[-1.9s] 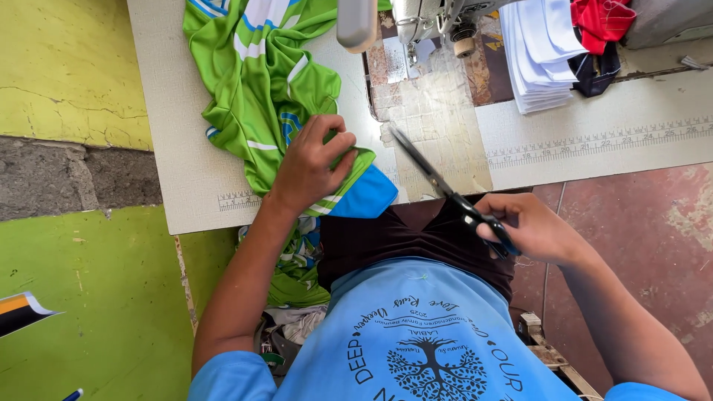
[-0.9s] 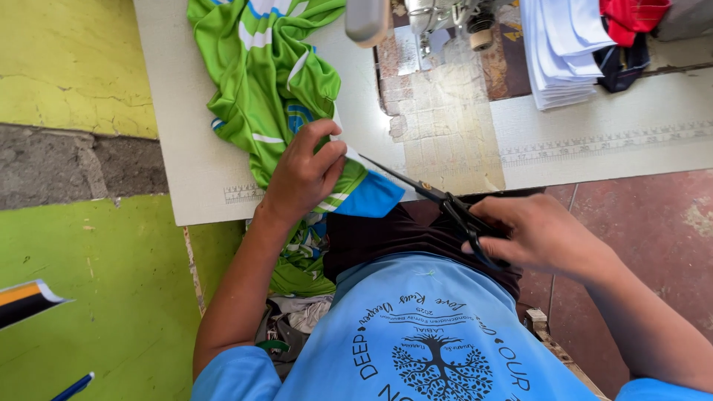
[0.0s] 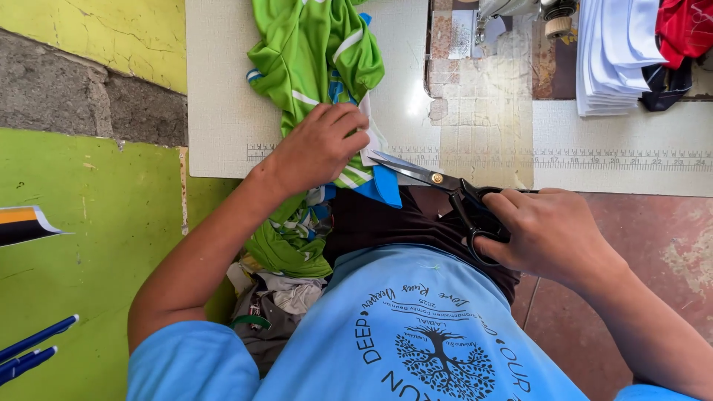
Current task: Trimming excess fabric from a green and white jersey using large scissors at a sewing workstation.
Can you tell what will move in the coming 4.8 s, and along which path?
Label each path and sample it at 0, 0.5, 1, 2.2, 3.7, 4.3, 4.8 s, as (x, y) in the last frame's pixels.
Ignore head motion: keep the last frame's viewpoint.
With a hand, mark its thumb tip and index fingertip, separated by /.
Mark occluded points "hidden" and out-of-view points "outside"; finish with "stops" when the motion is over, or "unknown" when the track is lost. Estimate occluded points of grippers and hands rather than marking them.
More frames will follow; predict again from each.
large black-handled scissors: (443, 180) (439, 174) (432, 171) (430, 184) (435, 153) (427, 153) (426, 189)
left hand: (350, 140)/(359, 140) (360, 143)/(361, 142) (357, 137)/(353, 142) (347, 139)/(347, 145) (354, 113)/(352, 115) (360, 113)/(354, 113) (354, 139)/(348, 137)
right hand: (478, 234)/(499, 211) (475, 226)/(491, 198) (470, 222)/(474, 187) (456, 238)/(472, 206) (468, 211)/(476, 177) (453, 208)/(468, 178) (457, 242)/(469, 218)

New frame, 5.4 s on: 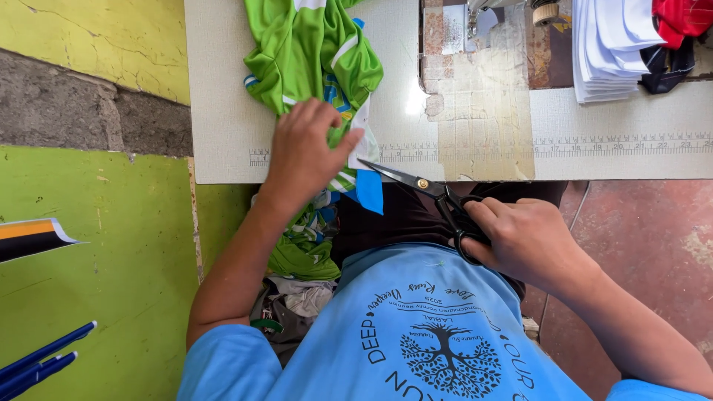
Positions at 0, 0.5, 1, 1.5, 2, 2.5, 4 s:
large black-handled scissors: (430, 187) (428, 162) (416, 156) (518, 194) (480, 219) (469, 229) (488, 223)
green, white and blue jersey: (313, 67) (313, 68) (312, 64) (323, 63) (338, 71) (328, 54) (342, 98)
left hand: (354, 128)/(337, 130) (341, 126)/(339, 130) (345, 123)/(340, 129) (407, 152)/(406, 110) (403, 112)/(422, 97) (393, 75)/(383, 71) (434, 186)/(431, 178)
right hand: (463, 242)/(472, 211) (460, 217)/(474, 183) (449, 207)/(462, 177) (525, 250)/(526, 237) (498, 270)/(501, 258) (483, 274)/(486, 267) (489, 278)/(489, 260)

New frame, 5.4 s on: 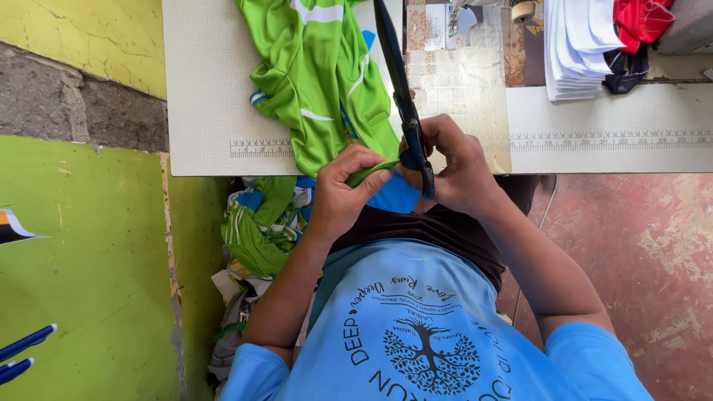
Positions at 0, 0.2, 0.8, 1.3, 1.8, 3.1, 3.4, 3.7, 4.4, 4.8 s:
large black-handled scissors: (405, 106) (404, 101) (460, 221) (454, 215) (454, 212) (477, 218) (481, 176) (453, 210) (465, 208) (455, 205)
green, white and blue jersey: (321, 80) (322, 76) (320, 61) (320, 64) (320, 67) (317, 50) (324, 49) (306, 54) (333, 77) (331, 79)
left hand: (390, 169)/(390, 167) (375, 142)/(373, 141) (398, 138)/(391, 143) (401, 138)/(397, 140) (394, 138)/(398, 141) (381, 114)/(384, 85) (381, 113)/(377, 113) (389, 64)/(379, 63) (409, 143)/(416, 125) (408, 146)/(407, 144)
right hand: (397, 167)/(411, 139) (405, 163)/(420, 136) (484, 267)/(476, 267) (470, 258)/(469, 256) (468, 260)/(471, 254) (496, 269)/(497, 264) (492, 233)/(499, 222) (495, 241)/(498, 236) (492, 252)/(477, 261) (483, 244)/(478, 260)

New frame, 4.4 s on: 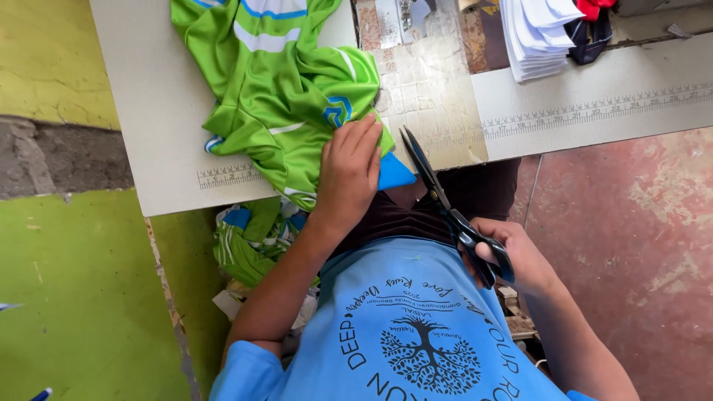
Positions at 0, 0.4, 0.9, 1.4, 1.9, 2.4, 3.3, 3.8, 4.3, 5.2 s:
large black-handled scissors: (444, 206) (434, 204) (446, 187) (440, 206) (440, 202) (442, 201) (450, 196) (470, 177) (450, 136) (442, 155)
green, white and blue jersey: (287, 91) (287, 94) (288, 93) (287, 95) (287, 94) (286, 92) (288, 93) (288, 94) (289, 95) (295, 133)
left hand: (379, 147)/(382, 128) (378, 150)/(377, 148) (377, 150)/(376, 147) (377, 150)/(377, 143) (376, 149)/(377, 143) (373, 146)/(380, 144) (368, 151)/(374, 154) (366, 178)/(380, 166) (381, 162)/(370, 121) (380, 198)/(382, 185)
right hand: (475, 250)/(464, 257) (466, 242)/(465, 256) (494, 210)/(494, 236) (461, 252)/(464, 252) (459, 250)/(468, 253) (458, 250)/(472, 255) (475, 237)/(482, 244) (488, 234)/(490, 225) (417, 201)/(439, 177) (396, 202)/(416, 186)

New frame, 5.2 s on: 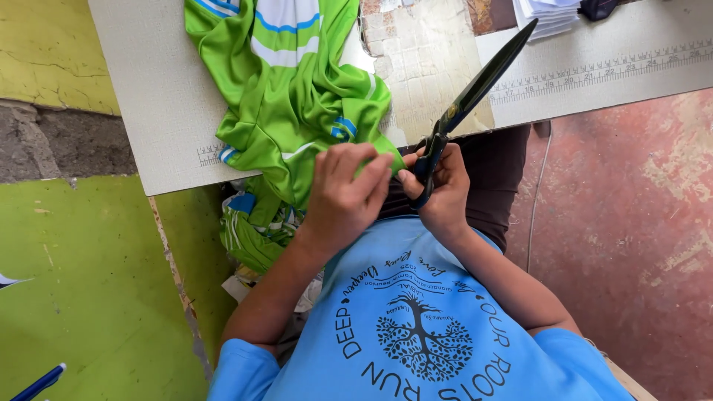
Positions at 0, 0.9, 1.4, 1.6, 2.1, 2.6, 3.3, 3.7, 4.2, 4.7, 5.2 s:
large black-handled scissors: (448, 120) (431, 114) (417, 111) (443, 131) (459, 174) (448, 187) (450, 184) (449, 185) (456, 102) (413, 106) (471, 188)
green, white and blue jersey: (295, 100) (292, 102) (291, 98) (283, 76) (273, 61) (272, 64) (274, 64) (273, 65) (265, 63) (262, 67) (301, 72)
left hand: (384, 166)/(386, 152) (385, 172)/(381, 162) (376, 156)/(376, 156) (276, 73)/(278, 81) (388, 112)/(380, 123) (381, 119)/(379, 130) (383, 121)/(382, 128) (385, 129)/(392, 125) (364, 81)/(347, 72) (349, 72)/(340, 73) (405, 120)/(399, 121)
right hand: (401, 171)/(421, 155) (386, 172)/(406, 150) (384, 163)/(402, 144) (414, 182)/(428, 158) (478, 233)/(467, 226) (479, 240)/(472, 233) (476, 239)/(476, 229) (473, 240)/(475, 231) (429, 172)/(451, 139) (388, 167)/(405, 143) (491, 251)/(476, 236)

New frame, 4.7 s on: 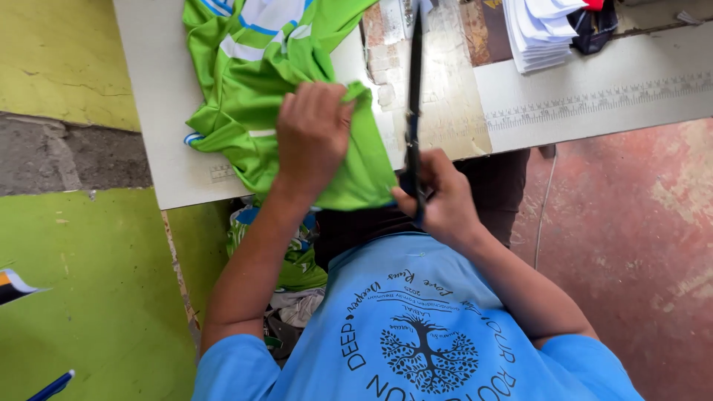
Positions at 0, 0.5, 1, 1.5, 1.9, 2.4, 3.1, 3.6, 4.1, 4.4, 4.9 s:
large black-handled scissors: (412, 131) (468, 208) (452, 212) (453, 202) (446, 209) (445, 208) (446, 210) (477, 94) (473, 40) stops
green, white and blue jersey: (273, 95) (309, 99) (306, 100) stops
left hand: (353, 100)/(344, 100) (405, 144)/(400, 144) (405, 147)/(401, 139) (405, 147)/(402, 142) (405, 146)/(401, 135) (405, 151)/(399, 137) (401, 153)/(400, 137) (391, 144)/(393, 133) (395, 141)/(388, 152) (387, 139)/(380, 150) (385, 141)/(379, 152)
right hand: (388, 188)/(405, 165) (488, 271)/(474, 255) (493, 262)/(470, 267) (506, 242)/(477, 256) (470, 265)/(461, 253) (474, 262)/(463, 253) (473, 264)/(463, 256) (467, 158)/(490, 140) (429, 139)/(427, 133) (407, 147)/(404, 151) (414, 152)/(410, 156)

